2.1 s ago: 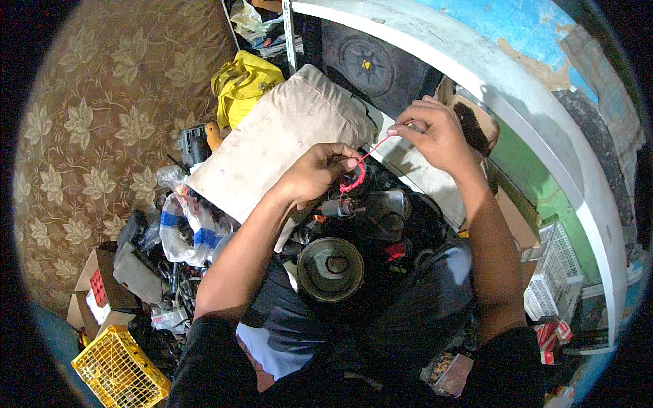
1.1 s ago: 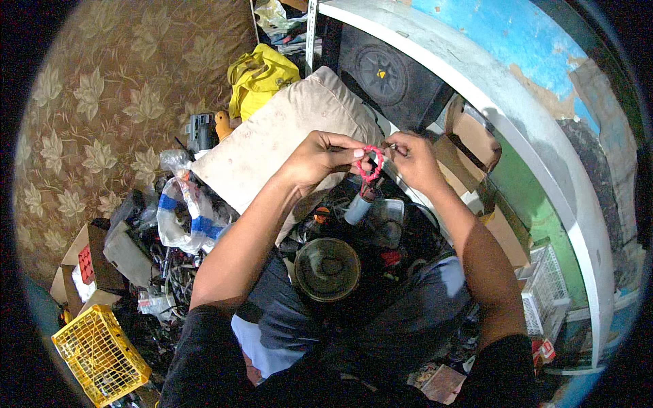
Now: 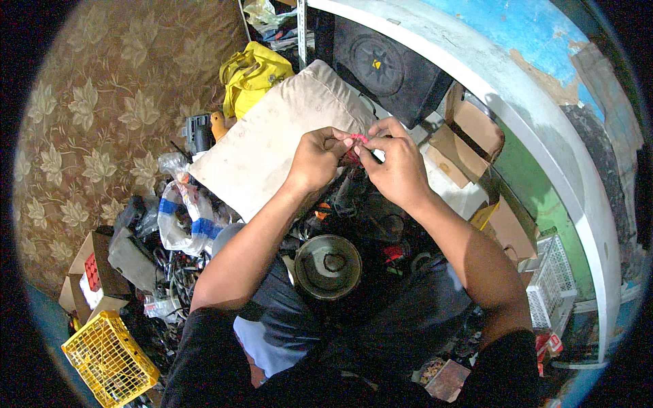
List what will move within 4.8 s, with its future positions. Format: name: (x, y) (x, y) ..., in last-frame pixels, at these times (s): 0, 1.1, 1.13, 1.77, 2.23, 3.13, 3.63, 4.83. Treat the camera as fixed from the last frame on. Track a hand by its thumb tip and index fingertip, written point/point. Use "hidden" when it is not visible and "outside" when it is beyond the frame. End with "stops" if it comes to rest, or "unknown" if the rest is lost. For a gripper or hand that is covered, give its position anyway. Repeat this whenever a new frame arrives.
red wire coil with attached gray cylinder: (355, 146) (357, 145) (358, 145) (364, 148) (354, 152) (381, 145) (367, 150) (368, 150)
left hand: (350, 138)/(355, 142) (349, 143)/(346, 123) (349, 143)/(347, 123) (352, 148)/(355, 136) (339, 145)/(345, 135) (370, 151)/(367, 140) (358, 137)/(355, 144) (358, 137)/(367, 136)
right hand: (364, 151)/(368, 145) (361, 152)/(364, 152) (361, 153)/(364, 153) (363, 155)/(357, 152) (363, 141)/(360, 151) (389, 128)/(381, 132) (378, 133)/(372, 142) (381, 135)/(383, 134)

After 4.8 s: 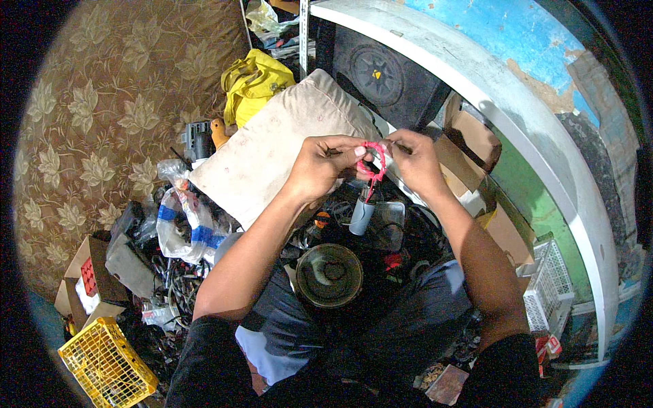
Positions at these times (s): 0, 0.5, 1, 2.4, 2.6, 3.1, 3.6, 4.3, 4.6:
red wire coil with attached gray cylinder: (371, 161) (367, 159) (356, 153) (365, 174) (362, 173) (375, 168) (355, 156) stops
left hand: (363, 148)/(371, 148) (359, 147)/(365, 149) (351, 146)/(354, 147) (361, 165)/(363, 163) (362, 166)/(362, 164) (372, 158)/(376, 155) (354, 146)/(355, 145) stops
right hand: (383, 146)/(385, 145) (376, 149)/(376, 148) (357, 166)/(360, 161) (401, 141)/(409, 154) (403, 137)/(405, 144) (377, 156)/(374, 162) (376, 146)/(379, 148) (358, 168)/(365, 159) (362, 165)/(368, 160)

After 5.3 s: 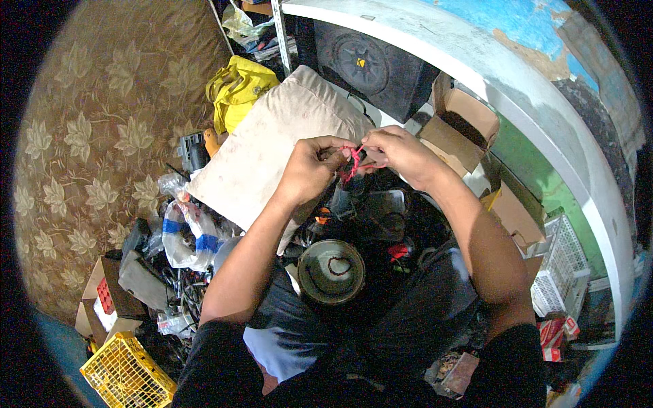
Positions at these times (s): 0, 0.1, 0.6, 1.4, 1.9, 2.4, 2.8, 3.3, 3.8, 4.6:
red wire coil with attached gray cylinder: (351, 161) (344, 165) (339, 164) (342, 154) (332, 147) (341, 154) (343, 154) (333, 157) (344, 161) (340, 161)
left hand: (348, 154)/(352, 150) (343, 158)/(346, 157) (337, 154)/(340, 154) (331, 141)/(338, 142) (319, 137)/(325, 138) (335, 145)/(338, 145) (339, 146)/(340, 145) (325, 151)/(327, 146) (334, 150)/(340, 150) (334, 148)/(340, 148)
right hand: (362, 140)/(362, 154) (361, 145)/(363, 156) (372, 139)/(377, 135) (359, 143)/(359, 139) (343, 155)/(349, 157) (340, 156)/(340, 160) (346, 150)/(345, 152) (343, 154)/(340, 157) (364, 137)/(369, 148) (357, 138)/(357, 148)

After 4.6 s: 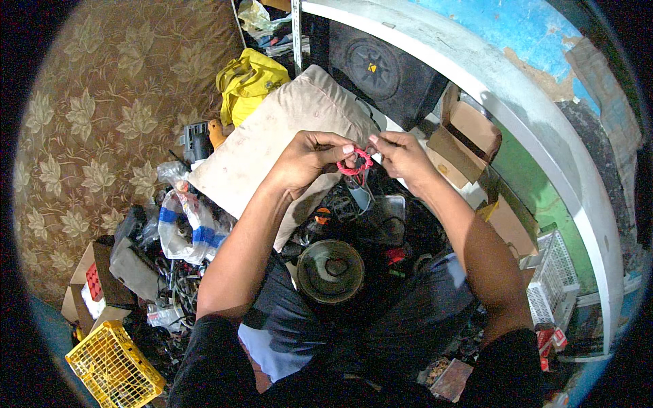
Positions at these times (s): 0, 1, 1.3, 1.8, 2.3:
red wire coil with attached gray cylinder: (354, 161) (342, 148) (342, 149) (347, 158) (336, 157)
left hand: (352, 148)/(356, 149) (338, 130)/(346, 136) (342, 133)/(346, 139) (346, 143)/(344, 133) (338, 141)/(335, 132)
right hand: (372, 140)/(371, 151) (351, 152)/(352, 153) (357, 152)/(359, 151) (360, 157)/(361, 155) (348, 160)/(351, 163)

